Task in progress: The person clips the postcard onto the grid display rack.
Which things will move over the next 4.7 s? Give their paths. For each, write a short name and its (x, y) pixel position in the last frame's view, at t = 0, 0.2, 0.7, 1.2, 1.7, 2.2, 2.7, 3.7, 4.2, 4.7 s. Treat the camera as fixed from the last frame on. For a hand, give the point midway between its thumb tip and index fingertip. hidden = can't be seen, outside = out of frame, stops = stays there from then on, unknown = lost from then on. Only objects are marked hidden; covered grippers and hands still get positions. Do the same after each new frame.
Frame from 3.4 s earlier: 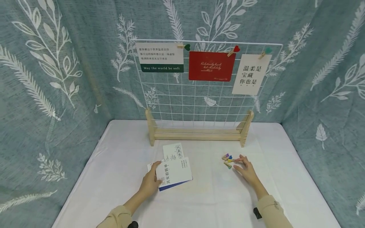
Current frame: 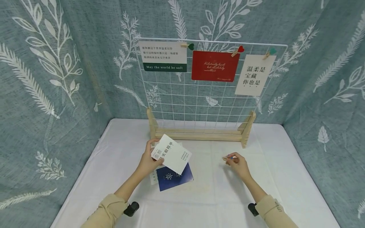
white postcard with black text 其实很简单: (172, 154) (172, 153) (171, 162) (169, 158) (168, 157) (167, 152) (167, 145) (167, 141) (166, 138) (167, 134)
wooden clip with teal heart: (228, 159) (225, 159) (224, 157) (223, 153) (219, 153) (219, 155) (220, 153) (219, 140) (216, 133) (213, 129)
left hand: (155, 149) (155, 148) (154, 145) (157, 147) (156, 146) (154, 142) (155, 136) (154, 132) (155, 133) (154, 128)
right hand: (219, 157) (217, 156) (217, 155) (215, 153) (212, 151) (212, 150) (213, 150) (211, 137) (207, 132) (206, 128)

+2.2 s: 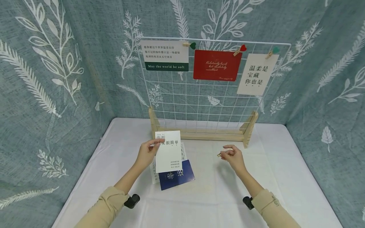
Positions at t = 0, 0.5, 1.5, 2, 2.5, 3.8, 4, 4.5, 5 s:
white postcard with black text 其实很简单: (168, 151) (169, 145) (168, 141) (168, 137) (168, 134) (162, 114) (161, 109) (159, 100) (159, 96)
wooden clip with teal heart: (221, 155) (222, 153) (221, 140) (217, 133) (214, 129) (187, 101) (182, 95) (178, 86) (176, 82)
left hand: (156, 141) (156, 135) (155, 131) (156, 132) (156, 127) (146, 110) (146, 105) (144, 98) (145, 94)
right hand: (213, 149) (214, 150) (213, 137) (209, 132) (208, 128) (182, 101) (179, 95) (173, 86) (171, 82)

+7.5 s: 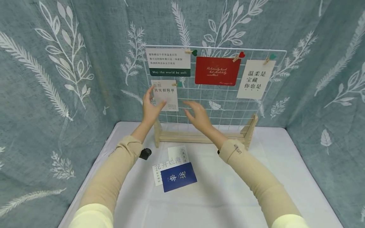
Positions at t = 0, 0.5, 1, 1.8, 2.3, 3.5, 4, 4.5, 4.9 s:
left hand: (154, 94) (155, 100) (160, 114) (166, 141) (161, 158) (160, 174) stops
right hand: (177, 107) (184, 120) (197, 129) (212, 137) (217, 142) (230, 154) (228, 149) stops

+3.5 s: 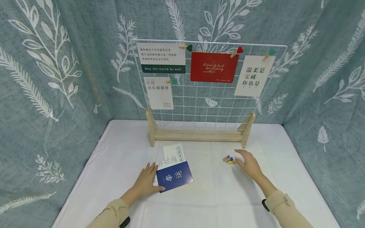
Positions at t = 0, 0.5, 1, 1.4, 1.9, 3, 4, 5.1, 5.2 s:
left hand: (155, 175) (155, 174) (155, 176) (155, 174) (155, 175) (154, 176) (154, 176) (159, 168) (161, 169)

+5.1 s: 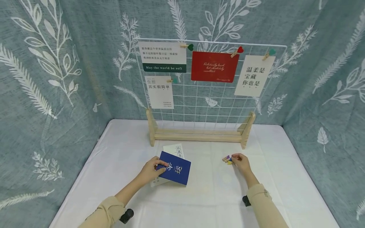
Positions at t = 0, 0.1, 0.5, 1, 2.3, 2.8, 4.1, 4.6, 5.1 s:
dark blue postcard 幸运: (173, 168) (174, 167) (178, 164) (179, 156) (185, 151) (182, 149) (185, 141) (187, 134) (186, 128)
wooden clip with blue heart: (231, 160) (231, 159) (231, 159) (231, 159) (232, 152) (229, 153) (236, 167) (231, 166) (226, 169)
left hand: (160, 166) (162, 167) (165, 164) (166, 155) (166, 144) (165, 140) (169, 134) (170, 119) (170, 116)

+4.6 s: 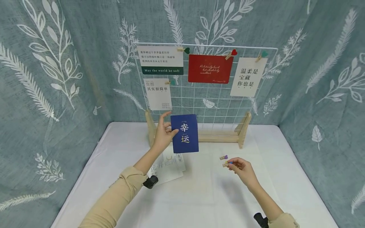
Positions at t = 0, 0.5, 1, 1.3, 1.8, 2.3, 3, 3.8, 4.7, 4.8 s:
dark blue postcard 幸运: (185, 134) (184, 128) (188, 115) (188, 113) (190, 108) (190, 105) (189, 103) stops
wooden clip with blue heart: (229, 164) (224, 167) (220, 150) (216, 135) (212, 113) (210, 95) (208, 89) (208, 87) (205, 88) (205, 88)
left hand: (168, 120) (169, 117) (173, 110) (174, 107) (175, 103) (176, 100) (175, 99) stops
right hand: (220, 161) (216, 163) (213, 148) (208, 135) (206, 113) (205, 95) (203, 90) (202, 87) stops

